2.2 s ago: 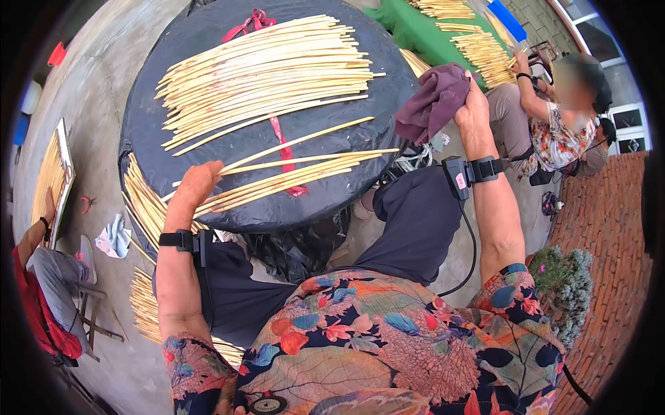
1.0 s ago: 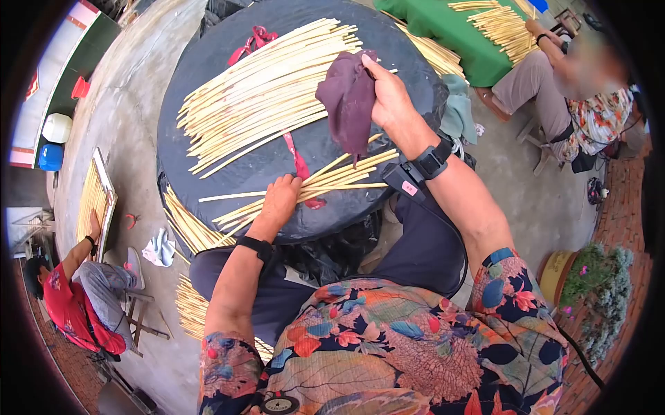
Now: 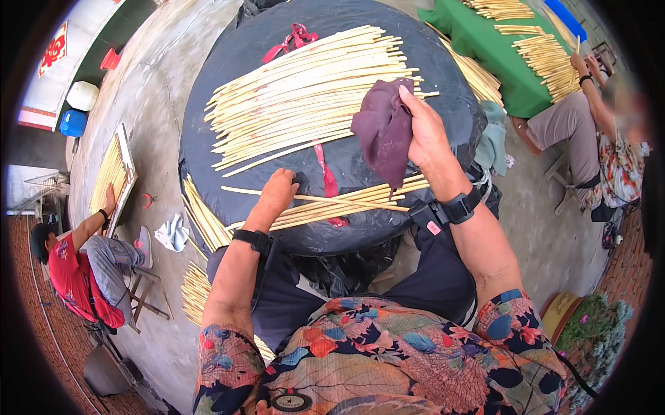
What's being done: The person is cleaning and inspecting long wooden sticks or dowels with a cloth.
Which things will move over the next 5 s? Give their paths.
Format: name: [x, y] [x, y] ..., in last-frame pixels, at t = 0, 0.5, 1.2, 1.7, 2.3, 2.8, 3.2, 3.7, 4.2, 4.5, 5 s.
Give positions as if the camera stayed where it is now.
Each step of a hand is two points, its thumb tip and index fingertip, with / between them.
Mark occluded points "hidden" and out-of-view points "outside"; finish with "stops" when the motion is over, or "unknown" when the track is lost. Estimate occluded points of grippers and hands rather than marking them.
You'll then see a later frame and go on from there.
purple cloth: [384, 129] [386, 123] [374, 133] [387, 128] [358, 137] [366, 127] [377, 119] [362, 138] [358, 137] [373, 120] [450, 93]
pair of long wooden sticks: [306, 143] [304, 145] [303, 150] [302, 149] [324, 116] [351, 142] [352, 148] [353, 118] [380, 118] [385, 135] [349, 206]
left hand: [302, 183]/[300, 172] [284, 155]/[282, 145] [286, 158]/[288, 153] [292, 165]/[290, 170] [317, 133]/[325, 144] [352, 133]/[364, 143] [352, 155]/[362, 167] [350, 149]/[360, 157] [363, 160]/[360, 151] [370, 171]/[360, 174] [313, 248]/[313, 247]
right hand: [400, 86]/[386, 88] [409, 80]/[393, 82] [391, 93]/[379, 92] [411, 89]/[400, 88] [371, 102]/[361, 98] [366, 100]/[366, 92] [380, 90]/[380, 82] [393, 101]/[371, 91] [377, 105]/[372, 107] [405, 76]/[400, 80] [484, 70]/[480, 69]

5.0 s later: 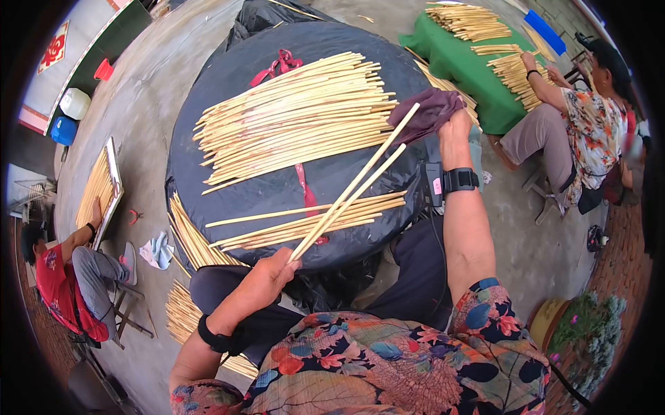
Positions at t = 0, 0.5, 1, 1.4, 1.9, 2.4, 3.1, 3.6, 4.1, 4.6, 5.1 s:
purple cloth: [424, 114] [349, 165] [335, 171] [368, 130] [358, 143] [336, 165] [443, 111] [319, 163] [295, 210] [324, 234] [424, 149]
pair of long wooden sticks: [327, 220] [305, 171] [337, 162] [347, 184] [304, 184] [340, 189] [349, 183] [333, 146] [233, 236] [244, 303] [164, 318]
left hand: [294, 259]/[294, 259] [305, 191]/[316, 192] [334, 200]/[337, 207] [325, 234]/[330, 244] [294, 229]/[304, 240] [336, 205]/[343, 220] [335, 227]/[341, 243] [354, 194]/[362, 206] [234, 257]/[224, 240] [237, 315]/[230, 311] [172, 331]/[180, 324]
right hand: [455, 91]/[452, 89] [371, 125]/[355, 124] [342, 144]/[341, 139] [389, 99]/[383, 96] [387, 108]/[372, 101] [351, 128]/[344, 126] [472, 94]/[465, 88] [332, 117]/[320, 113] [261, 231]/[261, 214] [341, 250]/[313, 243] [424, 110]/[415, 100]

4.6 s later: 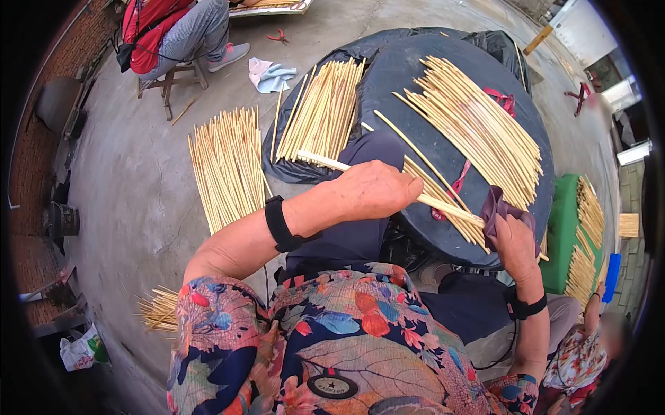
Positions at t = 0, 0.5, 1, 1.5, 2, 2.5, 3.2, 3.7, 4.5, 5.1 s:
purple cloth: [504, 216] [552, 237] [475, 211] [456, 201] [496, 196] [530, 221] [514, 197] [500, 196] [513, 198] [524, 195]
pair of long wooden sticks: [400, 190] [319, 111] [480, 174] [475, 191] [477, 206] [490, 205] [534, 162] [530, 144] [531, 172] [528, 170]
left hand: [401, 191]/[402, 182] [312, 127]/[317, 132] [456, 194]/[457, 204] [450, 215]/[449, 220] [449, 222]/[444, 229] [446, 218]/[441, 221] [505, 185]/[501, 192] [508, 170]/[505, 178] [503, 185]/[497, 192] [497, 183]/[493, 190]
right hand: [493, 234]/[497, 213] [574, 222]/[570, 214] [517, 201]/[502, 181] [475, 195]/[473, 187] [540, 189]/[538, 183] [562, 234]/[558, 218] [532, 196]/[526, 182] [504, 192]/[499, 183] [520, 196]/[511, 185] [531, 192]/[526, 179]

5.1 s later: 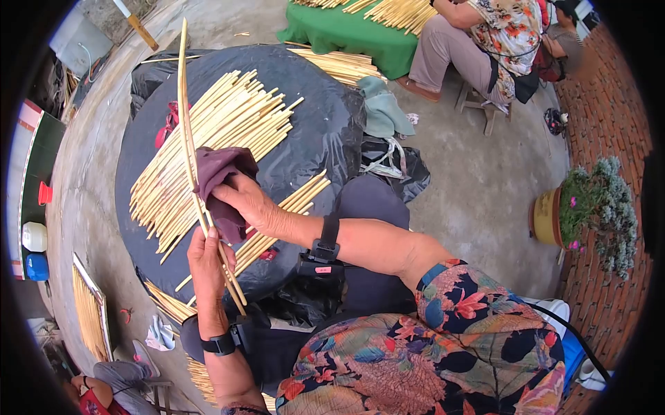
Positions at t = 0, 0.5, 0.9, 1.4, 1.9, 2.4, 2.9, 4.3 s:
purple cloth: [223, 185] [247, 160] [282, 106] [230, 200] [236, 206] [237, 221] [261, 145] [230, 222]
pair of long wooden sticks: [194, 176] [244, 191] [196, 264] [208, 205] [240, 181] [227, 194] [253, 199] [228, 179]
left hand: [211, 226]/[222, 226] [254, 254]/[264, 261] [228, 332]/[237, 332] [222, 253]/[207, 236] [261, 274]/[265, 266] [249, 266]/[258, 262] [251, 314]/[245, 310] [250, 271]/[259, 271]
right hand: [216, 182]/[207, 176] [242, 135]/[233, 138] [286, 85]/[275, 88] [228, 190]/[215, 193] [230, 191]/[224, 188] [228, 210]/[220, 211] [262, 113]/[252, 122] [221, 194]/[217, 193]

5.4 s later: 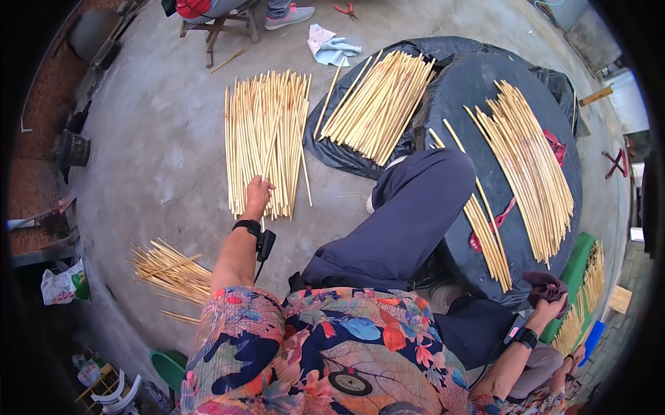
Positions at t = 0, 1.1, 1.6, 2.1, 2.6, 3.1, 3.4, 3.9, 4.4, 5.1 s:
purple cloth: [544, 289] [536, 283] [537, 281] [537, 292] [534, 293] [562, 269] [563, 271] [564, 285] stops
left hand: [268, 177]/[268, 182] [274, 194]/[274, 191] [295, 221]/[298, 220] [314, 212]/[315, 208] [314, 205]/[313, 202] [368, 138]/[370, 127] [518, 165]/[518, 161] [516, 195]/[520, 193] [512, 190]/[515, 191] [513, 190]/[515, 190]
right hand: [563, 290]/[557, 284] [559, 276]/[551, 274] [561, 275]/[554, 271] [562, 285]/[555, 282] [559, 285]/[553, 281] [582, 280]/[579, 269] [578, 286]/[578, 276] [576, 299]/[577, 289] [576, 301]/[576, 291] [574, 304]/[575, 294]

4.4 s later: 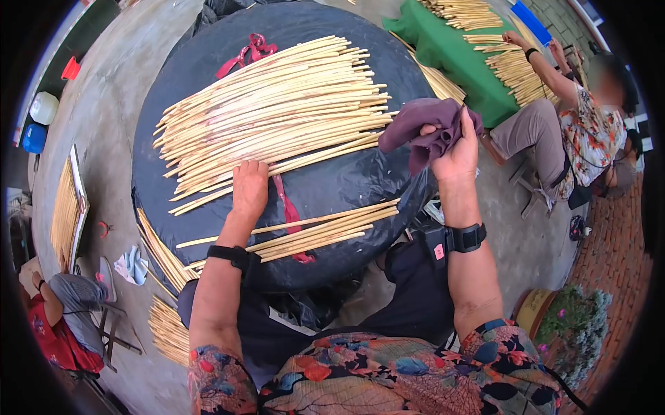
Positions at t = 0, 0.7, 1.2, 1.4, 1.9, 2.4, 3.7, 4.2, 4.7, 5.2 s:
purple cloth: [428, 130] [434, 130] [428, 132] [429, 132] [431, 130] [423, 136] [337, 175] [394, 129] [480, 129] [332, 172]
pair of long wooden sticks: [279, 168] [276, 173] [278, 173] [279, 173] [280, 167] [287, 158] [326, 182] [360, 203] [324, 194] [293, 148]
long wooden stick: hidden hidden [280, 177] [279, 180] [280, 181] [279, 181] [254, 196] stops
left hand: [260, 175]/[263, 170] [260, 174]/[262, 170] [262, 176]/[265, 172] [266, 180]/[266, 175] [274, 179]/[274, 161] [275, 174]/[279, 174] [315, 194]/[321, 204] [347, 235]/[352, 243] [303, 249]/[315, 253] [276, 195]/[275, 164]
right hand: [468, 108]/[450, 102] [472, 110]/[457, 103] [467, 109]/[451, 103] [467, 109]/[451, 103] [467, 107]/[452, 102] [448, 108]/[435, 106] [334, 160]/[323, 149] [416, 97]/[410, 102] [496, 107]/[485, 105] [357, 152]/[326, 155]

